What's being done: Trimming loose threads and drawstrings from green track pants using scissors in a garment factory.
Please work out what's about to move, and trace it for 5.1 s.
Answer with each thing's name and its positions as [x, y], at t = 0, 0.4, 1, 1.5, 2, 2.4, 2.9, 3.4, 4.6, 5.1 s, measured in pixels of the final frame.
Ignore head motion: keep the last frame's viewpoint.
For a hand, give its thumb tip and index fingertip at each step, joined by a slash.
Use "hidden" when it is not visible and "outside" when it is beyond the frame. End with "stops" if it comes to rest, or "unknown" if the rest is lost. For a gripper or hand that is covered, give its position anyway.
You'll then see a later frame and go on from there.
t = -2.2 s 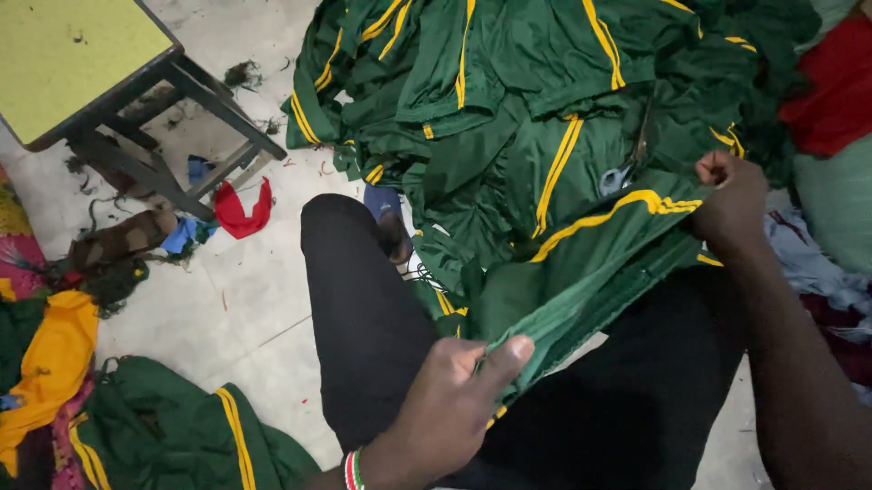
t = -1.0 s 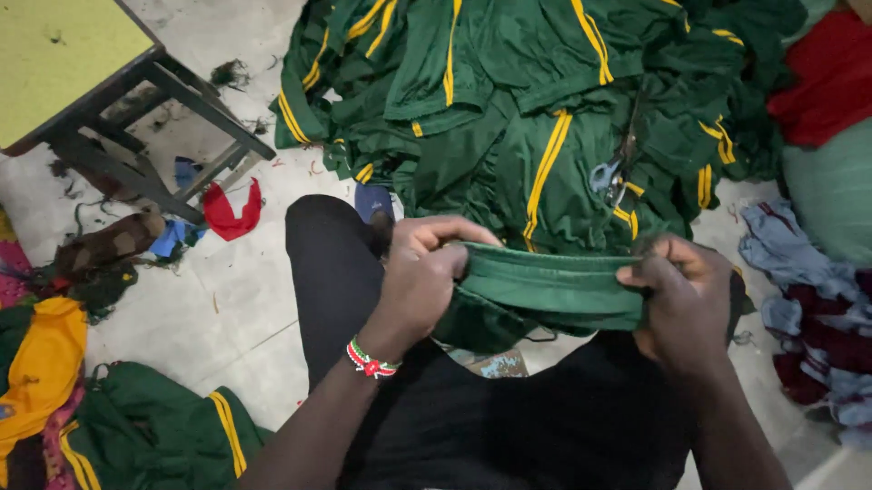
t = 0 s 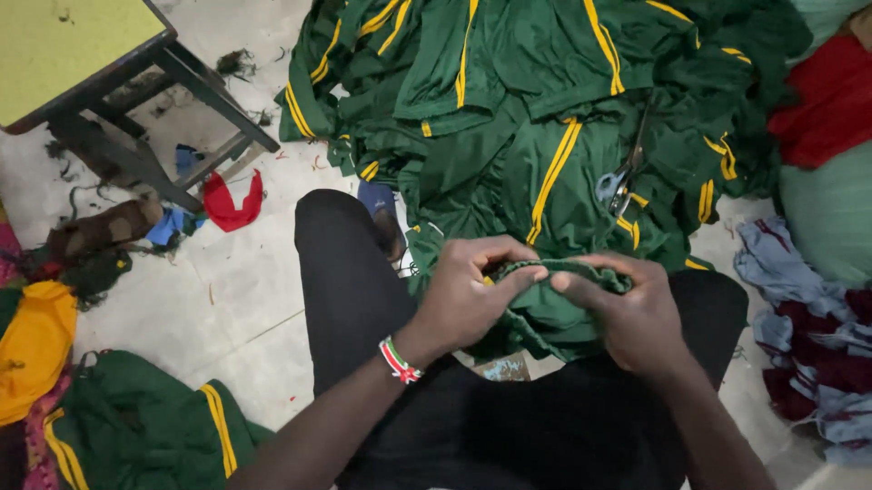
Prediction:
left hand: [537, 273]/[539, 269] [539, 284]/[543, 279] [495, 286]/[523, 275] [533, 298]/[533, 291] [553, 288]/[536, 297] [524, 272]/[537, 289] [508, 284]/[528, 254] [523, 287]/[498, 324] [527, 276]/[503, 310] [518, 291]/[516, 290]
right hand: [562, 288]/[575, 275] [585, 274]/[603, 284] [584, 269]/[602, 281] [562, 286]/[572, 301] [630, 233]/[554, 271] [631, 260]/[623, 266] [603, 259]/[606, 270] [613, 255]/[621, 257] [538, 341]/[532, 219] [562, 278]/[574, 266]

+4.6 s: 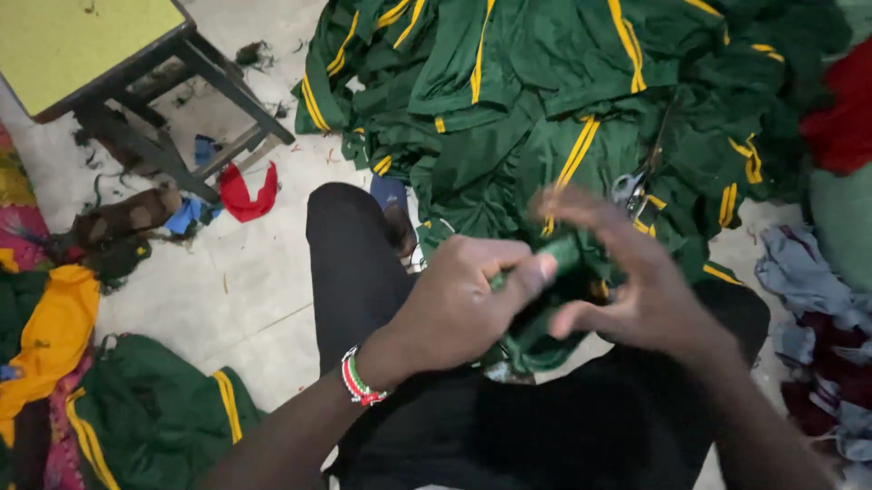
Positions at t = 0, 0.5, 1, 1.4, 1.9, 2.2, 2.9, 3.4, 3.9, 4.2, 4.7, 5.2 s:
green track pants with yellow stripes: [545, 302] [557, 318] [554, 309] [555, 322] [544, 314] [547, 319] [548, 332] [549, 332] [549, 292] [543, 282] [551, 317] [558, 315]
left hand: [540, 272]/[515, 305] [531, 287]/[528, 286] [534, 273]/[537, 271] [563, 283]/[575, 275] [526, 288]/[537, 273] [535, 283]/[548, 272] [541, 296]/[550, 307] [551, 291]/[518, 326] [568, 304]/[526, 353] [463, 277]/[435, 334] [540, 277]/[548, 282] [529, 305]/[557, 273]
right hand: [549, 338]/[546, 215] [576, 276]/[588, 264] [583, 269]/[587, 266] [542, 291]/[553, 252] [585, 272]/[580, 268] [538, 297]/[541, 263] [570, 289]/[569, 292] [591, 285]/[594, 300] [633, 245]/[632, 234] [688, 257]/[684, 222] [570, 287]/[566, 277] [599, 272]/[605, 281]

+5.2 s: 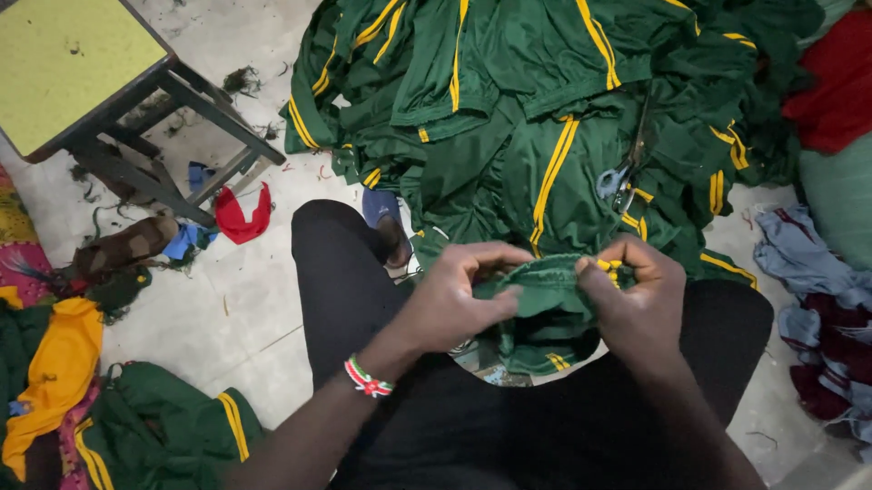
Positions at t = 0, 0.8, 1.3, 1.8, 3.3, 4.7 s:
green track pants with yellow stripes: [542, 310] [541, 320] [532, 332] [538, 328] [547, 281] [526, 319]
left hand: [512, 302]/[537, 269] [528, 288]/[529, 293] [532, 305]/[530, 303] [522, 313]/[531, 306] [471, 320]/[467, 373] [512, 285]/[519, 282]
right hand: [580, 265]/[588, 274] [577, 278]/[575, 267] [550, 275]/[542, 272] [556, 285]/[565, 285] [694, 216]/[690, 211] [556, 274]/[561, 281]

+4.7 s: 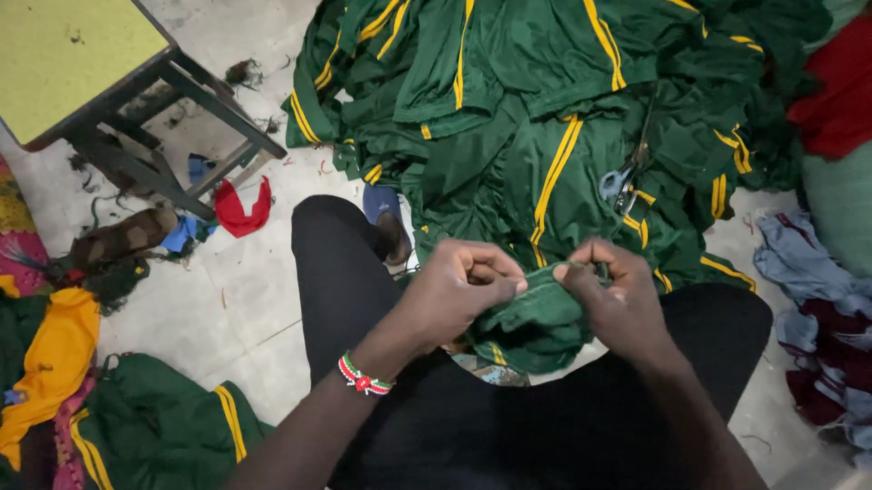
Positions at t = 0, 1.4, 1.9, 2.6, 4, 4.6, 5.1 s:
green track pants with yellow stripes: [529, 320] [471, 291] [542, 304] [464, 285] [471, 298] [460, 312] [482, 241]
long metal threading needle: hidden [584, 253] [588, 254] [548, 263] [501, 250] [637, 216] hidden
dark green drawstring cord: hidden hidden hidden hidden [515, 317] [506, 316] [495, 322]
left hand: [515, 286]/[523, 283] [586, 275]/[553, 237] [558, 309]/[555, 281] [562, 311]/[537, 342] [506, 351]/[475, 373] [443, 308]/[431, 336] [558, 278]/[565, 240]
right hand: [560, 275]/[564, 282] [584, 246]/[547, 243] [595, 240]/[571, 262] [597, 219]/[578, 247] [529, 276]/[524, 239] [664, 171]/[668, 180] [526, 246]/[548, 245]

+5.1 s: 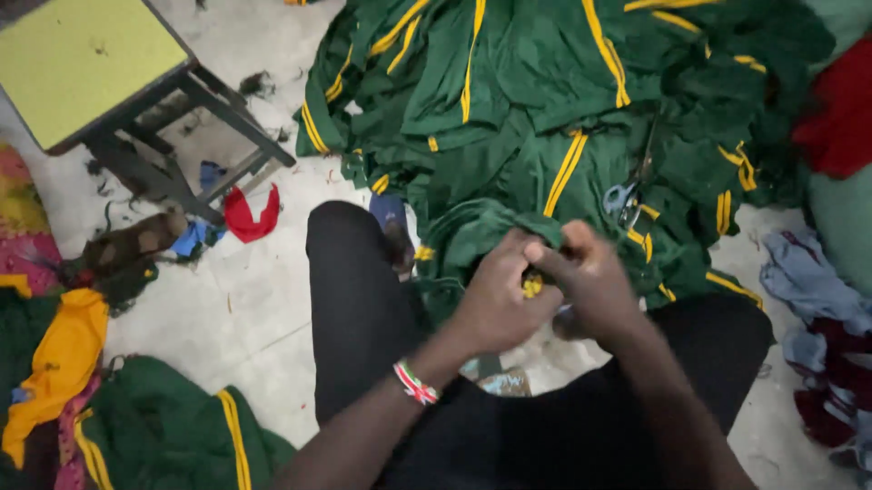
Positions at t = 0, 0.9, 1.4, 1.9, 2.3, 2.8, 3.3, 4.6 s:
green track pants with yellow stripes: [484, 252] [527, 282] [496, 254] [495, 264] [562, 159] [539, 162] stops
blue-handled scissors: [635, 180] [635, 180] [635, 180] [635, 180] [641, 186] [647, 192] [644, 225] [675, 155]
dark green drawstring cord: [496, 333] [472, 345] [472, 345] [472, 345] [488, 322] [478, 318] [470, 325] [479, 332]
left hand: [557, 289]/[565, 251] [470, 213]/[473, 206] [466, 195]/[455, 178] [323, 108]/[327, 118] [528, 2]/[522, 21] [496, 108]/[508, 126] [445, 172]/[448, 178] [509, 227]/[509, 243]
right hand: [527, 257]/[548, 256] [626, 266]/[658, 276] [572, 252]/[598, 240] [707, 370]/[698, 366] [742, 136]/[724, 143] [624, 224]/[648, 219] [626, 261]/[634, 258] [651, 187]/[669, 180]

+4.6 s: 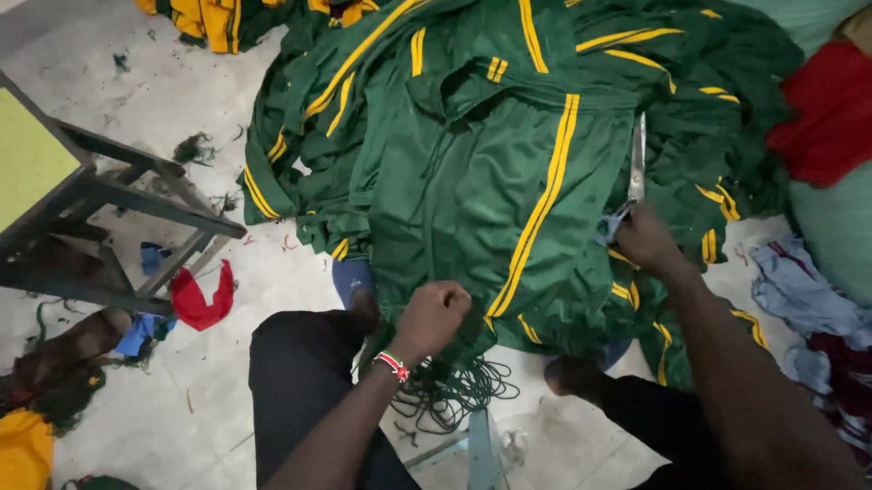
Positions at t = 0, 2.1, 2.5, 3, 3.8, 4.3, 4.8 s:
long metal threading needle: hidden [502, 308] [481, 390] [506, 350] [486, 342] [490, 347] [493, 352]
dark green drawstring cord: [450, 388] [451, 355] [400, 356] [444, 367] stops
right hand: [612, 224]/[630, 213] [499, 311]/[519, 319] [496, 341]/[476, 353] [526, 329]/[526, 334] [498, 334]/[499, 325] stops

